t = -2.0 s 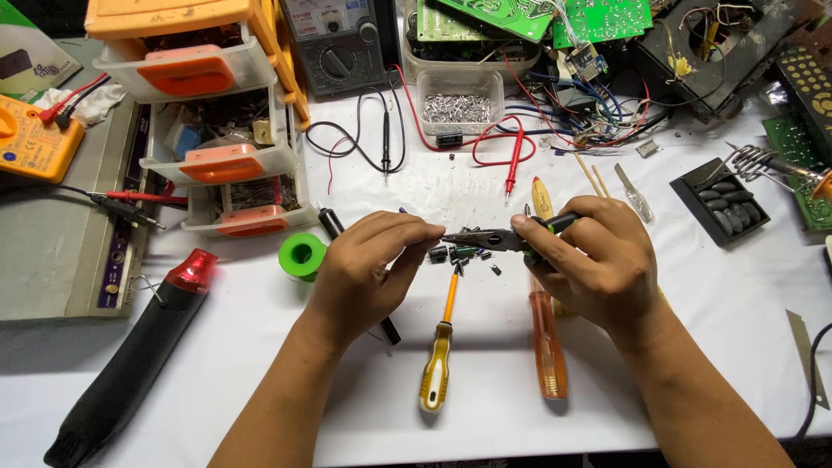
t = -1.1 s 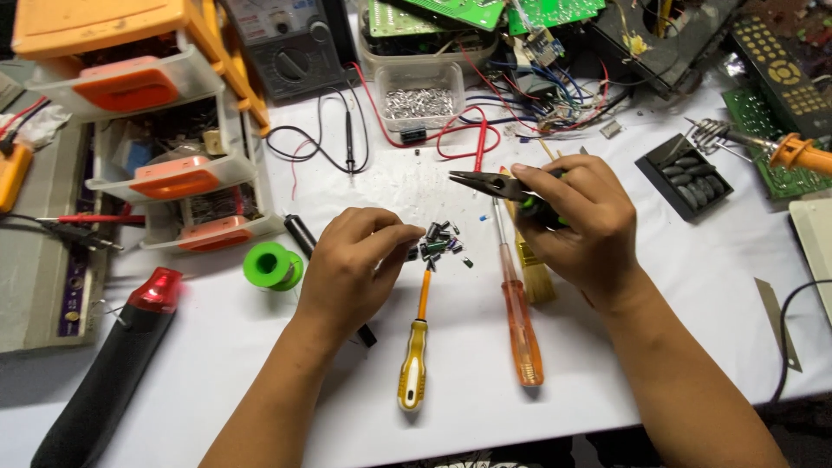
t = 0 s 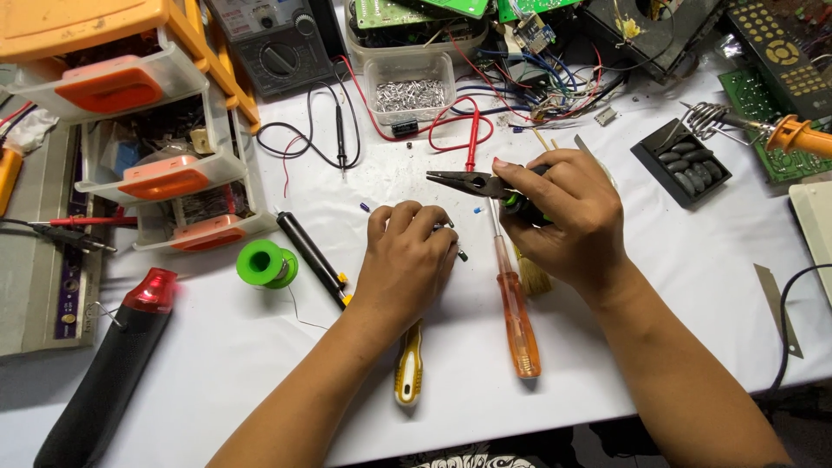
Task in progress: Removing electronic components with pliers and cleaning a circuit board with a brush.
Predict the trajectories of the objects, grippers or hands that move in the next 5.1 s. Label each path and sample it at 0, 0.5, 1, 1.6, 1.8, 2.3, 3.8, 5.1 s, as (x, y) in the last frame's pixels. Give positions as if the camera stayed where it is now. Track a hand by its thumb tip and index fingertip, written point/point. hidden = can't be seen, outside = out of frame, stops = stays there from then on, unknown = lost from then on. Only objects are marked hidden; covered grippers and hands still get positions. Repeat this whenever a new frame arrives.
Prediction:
needle-nose pliers with green and black handles: (491, 186) (499, 190) (478, 202) (462, 208) (457, 212) (463, 217) (468, 217) (478, 202)
small black capacitor: hidden (423, 222) (387, 200) (390, 199) (391, 199) (394, 207) (396, 217) (391, 215)
left hand: (449, 245)/(447, 245) (420, 226)/(420, 218) (385, 210)/(381, 191) (390, 211)/(377, 182) (392, 213)/(379, 183) (395, 220)/(380, 190) (398, 231)/(384, 204) (390, 225)/(384, 201)
right hand: (501, 186)/(498, 167) (502, 186)/(498, 168) (480, 201)/(472, 184) (472, 219)/(455, 191) (468, 224)/(454, 196) (474, 219)/(461, 202) (485, 213)/(472, 200) (488, 197)/(479, 179)

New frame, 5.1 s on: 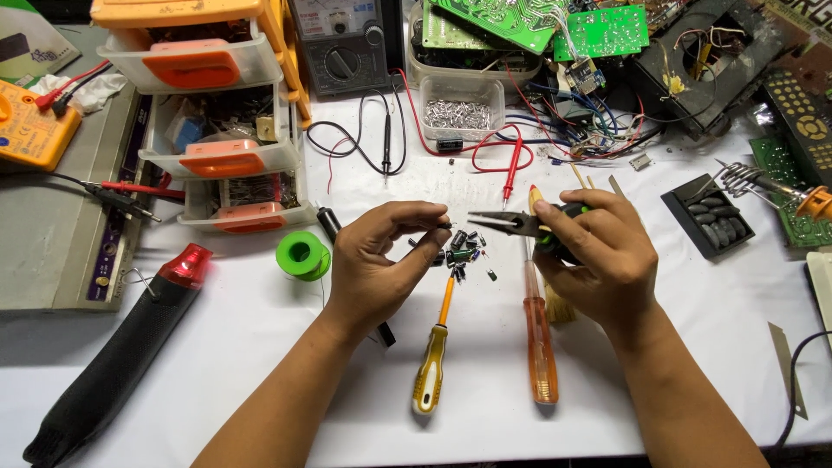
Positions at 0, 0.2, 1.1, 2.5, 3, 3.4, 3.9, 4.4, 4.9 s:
needle-nose pliers with green and black handles: (528, 225) (536, 216) (546, 195) (535, 198) (535, 199) (534, 201) (508, 218) (501, 223) (500, 226)
small black capacitor: (445, 225) (480, 250) (487, 298) stops
medium dark capacitor: hidden hidden hidden hidden (445, 254) (427, 204) (423, 200) (428, 206) (436, 215)
left hand: (443, 234)/(444, 210) (465, 256)/(481, 248) (419, 224)/(449, 204) (447, 266)/(447, 246) (451, 261)/(450, 248) (424, 212)/(424, 194) (419, 206)/(423, 194) (420, 208)/(430, 199) (428, 214)/(441, 210)
right hand: (535, 222)/(535, 203) (541, 214)/(546, 194) (545, 209)/(552, 180) (534, 216)/(543, 183) (537, 217)/(544, 186) (533, 219)/(542, 188) (517, 230)/(511, 200) (514, 234)/(502, 204) (514, 232)/(503, 209)

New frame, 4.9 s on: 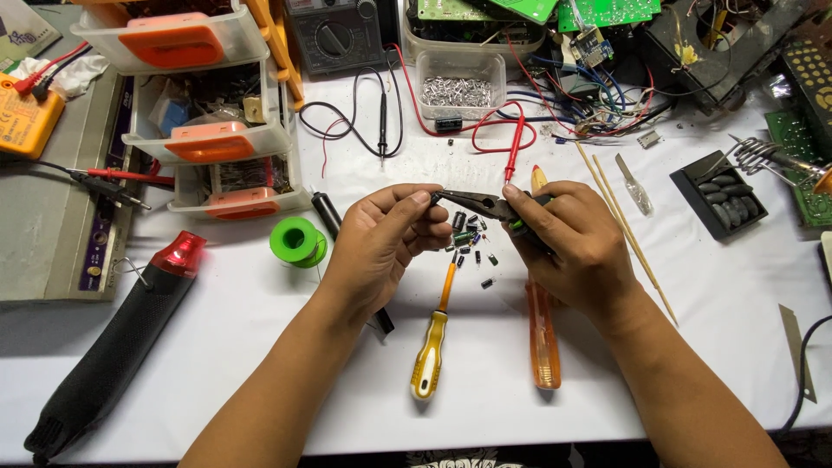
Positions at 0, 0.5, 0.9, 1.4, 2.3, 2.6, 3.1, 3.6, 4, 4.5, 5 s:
needle-nose pliers with green and black handles: (499, 208) (506, 219) (503, 211) (505, 215) (505, 221) (501, 216) (516, 205) (509, 212) (509, 213) (509, 213) (515, 225)
medium dark capacitor: (433, 198) (443, 204) (439, 201) (445, 206) (447, 208) (441, 204) (430, 196) (443, 206) (446, 208) (447, 210) (457, 219)
left hand: (424, 197)/(438, 192) (440, 207)/(449, 199) (435, 206)/(445, 196) (442, 211)/(449, 200) (448, 216)/(452, 205) (439, 213)/(444, 204) (429, 205)/(427, 192) (442, 214)/(444, 204) (443, 217)/(450, 206) (446, 218)/(453, 210) (454, 226)/(461, 214)
right hand: (515, 215)/(503, 190) (512, 217)/(511, 205) (518, 207)/(510, 195) (517, 212)/(508, 190) (502, 221)/(504, 205) (516, 211)/(504, 195) (526, 200)/(514, 177) (527, 209)/(512, 185) (522, 211)/(511, 185) (522, 211)/(510, 187) (526, 217)/(520, 205)

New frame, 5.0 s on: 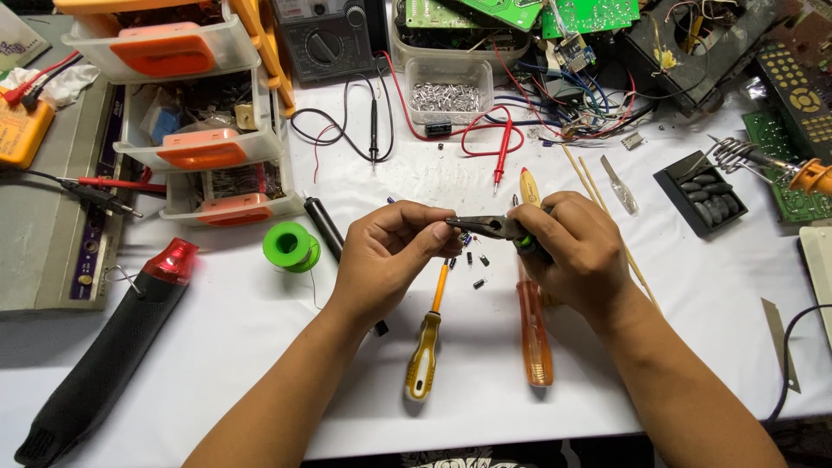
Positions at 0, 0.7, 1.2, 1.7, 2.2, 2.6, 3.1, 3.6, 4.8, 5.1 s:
needle-nose pliers with green and black handles: (506, 227) (505, 199) (484, 213) (488, 221) (487, 217) (494, 214) (490, 217) (498, 210) (515, 195) (514, 197)
medium dark capacitor: (449, 222) (419, 194) (424, 200) (432, 207) (427, 204) (428, 204) (432, 209) (426, 205) hidden hidden
left hand: (446, 229)/(453, 217) (422, 206)/(414, 188) (432, 214)/(422, 194) (440, 222)/(430, 201) (435, 217)/(426, 200) (435, 220)/(427, 201) (437, 223)/(426, 204) (434, 218)/(423, 196) (431, 247)/(440, 229) (432, 249)/(444, 231)
right hand: (515, 219)/(510, 207) (508, 203)/(509, 174) (492, 219)/(482, 189) (489, 224)/(488, 203) (495, 219)/(484, 196) (499, 214)/(493, 188) (498, 218)/(489, 193) (496, 216)/(495, 183) (512, 207)/(516, 168) (512, 207)/(517, 169)

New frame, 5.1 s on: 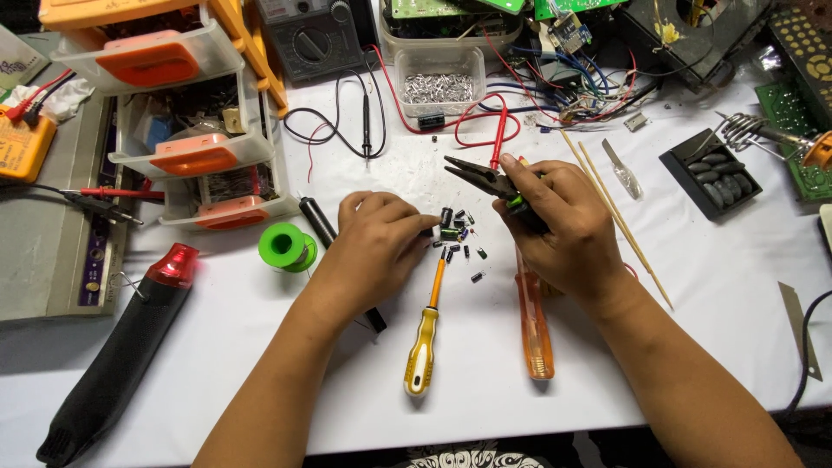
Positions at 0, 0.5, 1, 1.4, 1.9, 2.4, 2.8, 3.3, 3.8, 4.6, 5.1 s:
needle-nose pliers with green and black handles: (502, 186) (496, 198) (481, 206) (480, 209) (482, 204) (486, 196) (480, 207) (487, 199) (481, 205) stops
large black capacitor: (424, 234) (399, 191) (409, 198) (411, 203) (418, 201) (412, 195) (421, 205) (414, 198) stops
left hand: (425, 242)/(436, 224) (387, 187)/(393, 176) (398, 195)/(399, 187) (403, 200)/(405, 192) (408, 202)/(412, 190) (409, 203)/(404, 191) (426, 214)/(413, 203) (419, 208)/(406, 200) (413, 205)/(408, 186) stops
right hand: (500, 197)/(502, 158) (495, 204)/(493, 172) (492, 209)/(479, 182) (495, 207)/(483, 187) (495, 201)/(482, 178) (490, 208)/(484, 164) (484, 219)/(477, 176) (488, 214)/(489, 167) (486, 217)/(479, 178) (485, 209)/(478, 189) (486, 212)/(478, 192)

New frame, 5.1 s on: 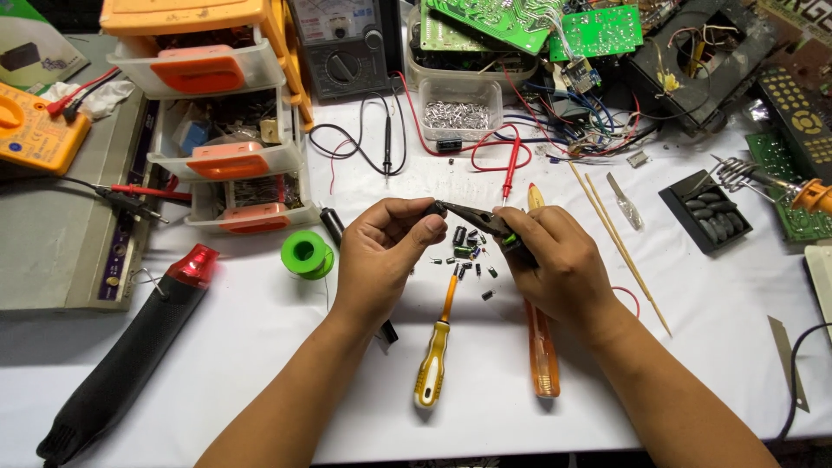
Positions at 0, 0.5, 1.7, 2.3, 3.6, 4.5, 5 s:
needle-nose pliers with green and black handles: (495, 225) (495, 221) (509, 212) (509, 214) (498, 226) stops
left hand: (438, 220)/(432, 205) (430, 214)/(436, 198) (431, 222)/(418, 188) (430, 224)/(426, 203) stops
right hand: (503, 230)/(498, 211) (502, 232)/(498, 208) (508, 226)/(509, 192) (507, 228)/(507, 193) (519, 226)/(505, 205) (517, 225)/(503, 206) (516, 225)/(516, 204)

